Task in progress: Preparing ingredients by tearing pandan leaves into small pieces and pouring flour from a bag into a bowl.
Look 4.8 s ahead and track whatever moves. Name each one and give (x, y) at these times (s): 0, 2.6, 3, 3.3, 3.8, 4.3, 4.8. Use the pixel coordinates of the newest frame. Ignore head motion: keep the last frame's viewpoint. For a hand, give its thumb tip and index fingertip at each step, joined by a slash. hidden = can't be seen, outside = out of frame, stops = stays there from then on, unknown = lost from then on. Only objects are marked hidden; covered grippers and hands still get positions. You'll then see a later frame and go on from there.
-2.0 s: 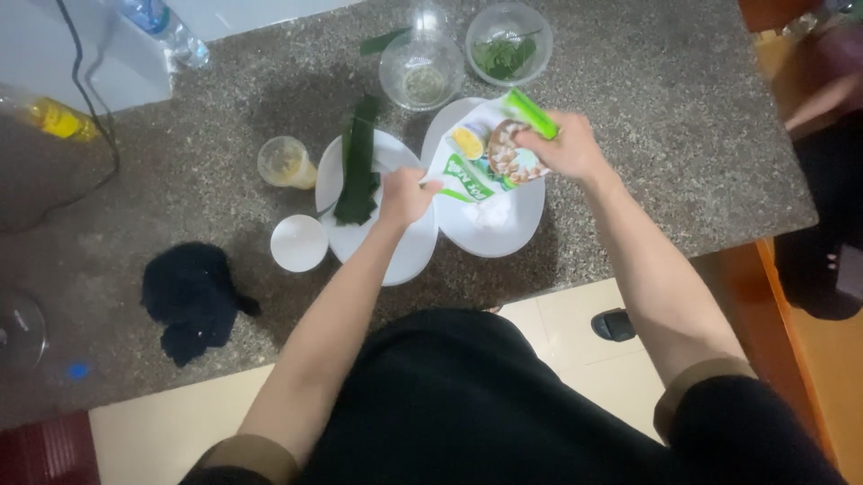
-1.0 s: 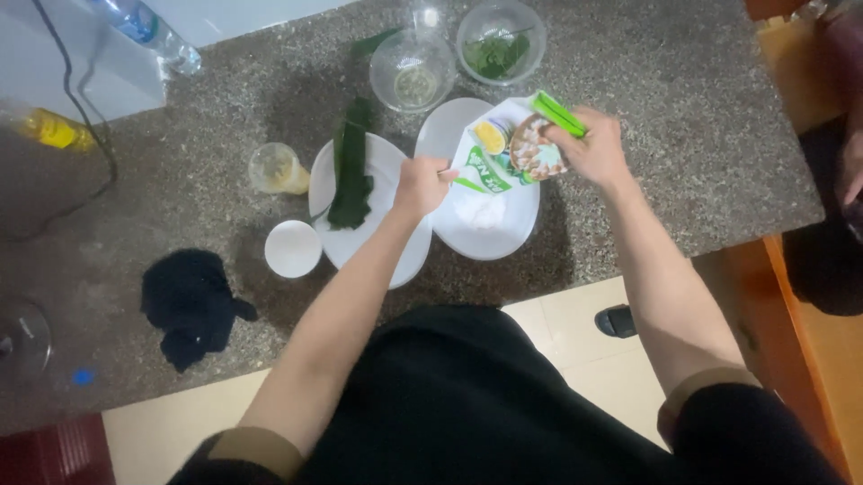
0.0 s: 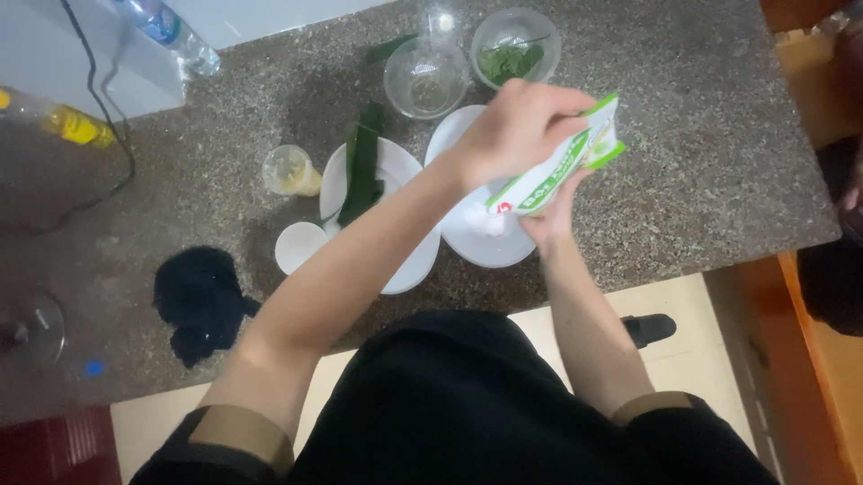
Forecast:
green and white flour bag: (560, 164) outside outside stops
wide pandan leaf: (361, 167) (361, 167) (367, 135) (380, 159) (380, 137) (365, 80) (362, 86)
left hand: (582, 119)/(586, 133) outside (394, 153)/(383, 139) (386, 202)/(386, 192) (383, 157)/(384, 154) (367, 106)/(353, 110) (362, 119)/(344, 124)

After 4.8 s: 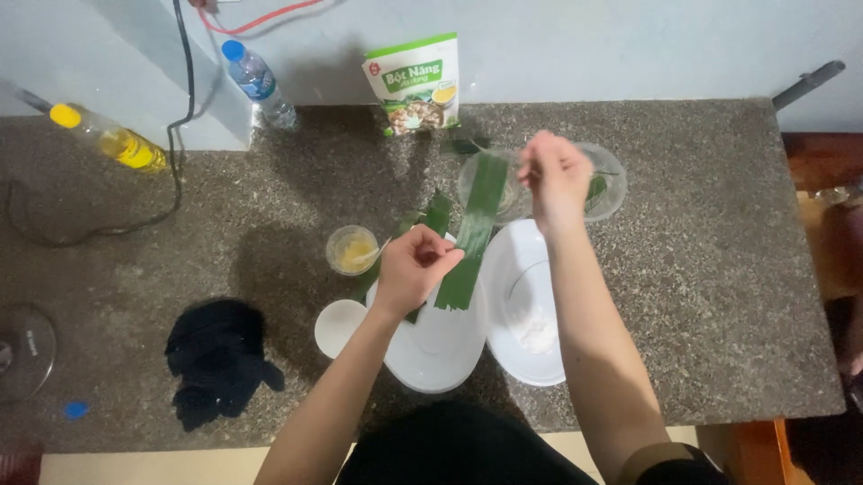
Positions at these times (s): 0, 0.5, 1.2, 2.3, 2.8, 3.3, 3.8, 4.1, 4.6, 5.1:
wide pandan leaf: (472, 232) (454, 211) (452, 233) (498, 274) (476, 248) (497, 271) (481, 261) (500, 290) (435, 262) (437, 279)
left hand: (461, 256)/(442, 257) (447, 237)/(431, 245) (439, 243)/(428, 241) (478, 295)/(441, 308) (466, 282)/(434, 304) (477, 302)/(441, 321) (473, 290)/(439, 315) (487, 315)/(455, 334) (434, 287)/(426, 290) (415, 287)/(398, 267)
right hand: (540, 134)/(529, 148) (461, 245)/(464, 240) (490, 219)/(489, 254) (578, 179)/(575, 183) (465, 268)/(461, 252) (526, 228)/(531, 226) (484, 278)/(483, 261) (493, 265)/(502, 256) (546, 227)/(539, 228) (516, 227)/(518, 225)

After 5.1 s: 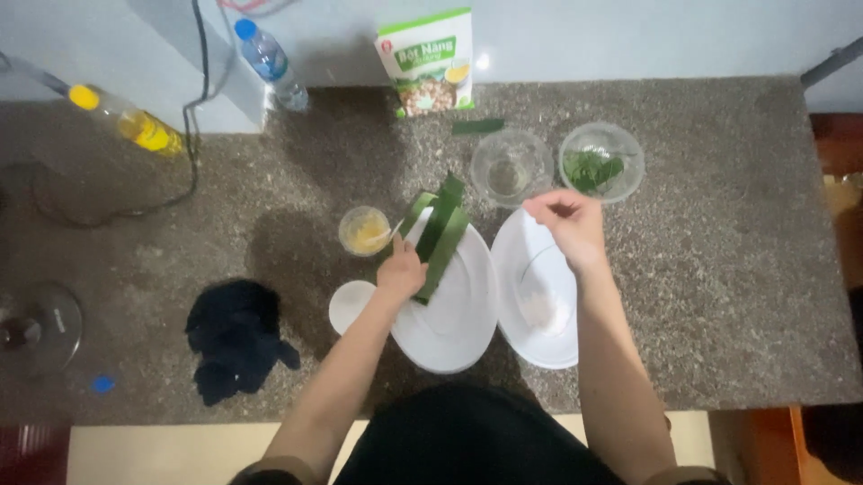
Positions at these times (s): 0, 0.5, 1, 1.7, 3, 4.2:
narrow pandan leaf: (407, 224) (417, 250) (433, 281) (449, 365) (494, 312) (426, 267)
left hand: (423, 267)/(407, 248) (422, 277)/(404, 253) (449, 275)/(445, 268) (460, 295)/(457, 286) (454, 309)/(446, 300) (422, 297)/(410, 289)
right hand: (525, 204)/(528, 202) (528, 219)/(523, 222) (494, 273)/(494, 271) (465, 271)/(468, 257) (504, 253)/(539, 225) (547, 256)/(553, 248)

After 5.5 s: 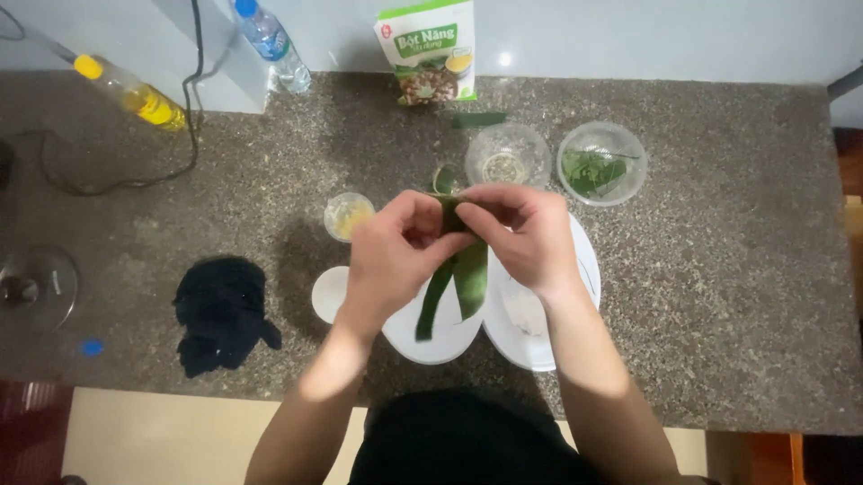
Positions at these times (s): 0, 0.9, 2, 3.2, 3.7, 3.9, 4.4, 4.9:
wide pandan leaf: (461, 242) (426, 265) (519, 283) (555, 290) (576, 312) (573, 304) (566, 282) (560, 284)
left hand: (473, 237)/(448, 224) (419, 258)/(412, 244) (513, 234)/(513, 242) (554, 261)/(541, 251) (534, 268)/(541, 267) (528, 255)/(532, 270) (523, 248)/(529, 266) (519, 245)/(530, 258)
right hand: (462, 208)/(462, 199) (448, 203)/(448, 200) (529, 245)/(526, 248) (572, 239)/(549, 245) (543, 266)/(546, 283) (537, 265)/(541, 287) (530, 270)/(532, 287) (521, 275)/(529, 296)

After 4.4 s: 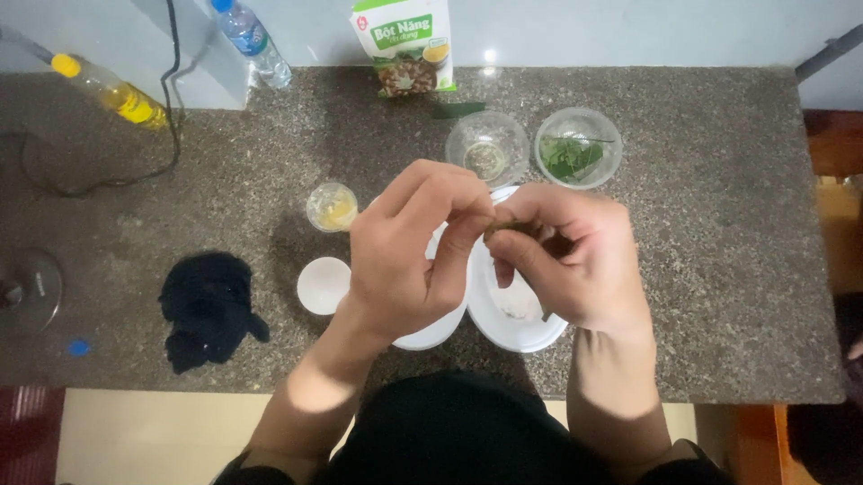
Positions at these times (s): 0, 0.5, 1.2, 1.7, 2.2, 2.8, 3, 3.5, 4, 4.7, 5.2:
wide pandan leaf: (519, 236) (514, 238) (514, 247) (515, 240) (486, 258) (442, 253) (313, 330) (360, 287) (400, 249) (443, 228) (443, 228)
thin pandan leaf strip: hidden hidden hidden hidden hidden hidden (548, 199) (629, 173) (650, 211) (520, 182) (458, 212)
left hand: (475, 202)/(482, 220) (472, 200)/(483, 213) (472, 204)/(478, 213) (519, 246)/(505, 203) (498, 220)/(503, 207) (372, 293)/(383, 286) (149, 402)/(204, 389) (356, 197)/(363, 199) (412, 278)/(386, 253) (460, 190)/(447, 178) (452, 165)/(449, 169)
right hand: (490, 230)/(491, 246) (482, 236)/(489, 255) (489, 251)/(486, 237) (518, 215)/(507, 210) (517, 194)/(518, 206) (574, 147)/(569, 164) (601, 151)/(592, 167) (665, 147)/(654, 163) (746, 152)/(736, 160) (548, 147)/(547, 141) (458, 168)/(456, 164)

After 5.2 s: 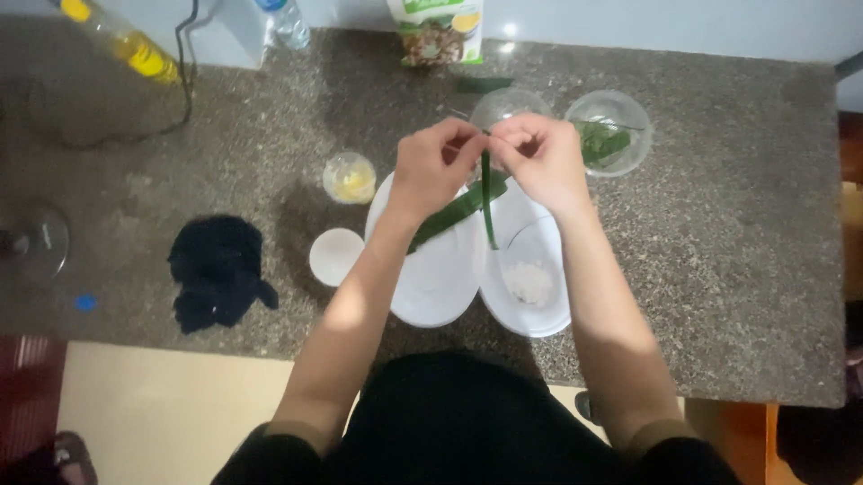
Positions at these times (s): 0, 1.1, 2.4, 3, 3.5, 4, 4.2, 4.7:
thin pandan leaf strip: (487, 189) (480, 182) (491, 209) (513, 247) (532, 243) (552, 238) (546, 204) (540, 206)
left hand: (486, 138)/(482, 142) (473, 163)/(471, 173) (510, 231)/(511, 236) (514, 294)/(491, 297) (508, 221)/(510, 223) (531, 316)/(525, 311) (522, 313)/(541, 283) (532, 188)/(533, 200)
right hand: (491, 143)/(489, 137) (487, 172)/(488, 170) (487, 181)/(478, 173) (515, 160)/(526, 161) (547, 171)/(486, 204) (540, 148)/(511, 190) (523, 190)/(524, 241) (511, 217)/(540, 258)

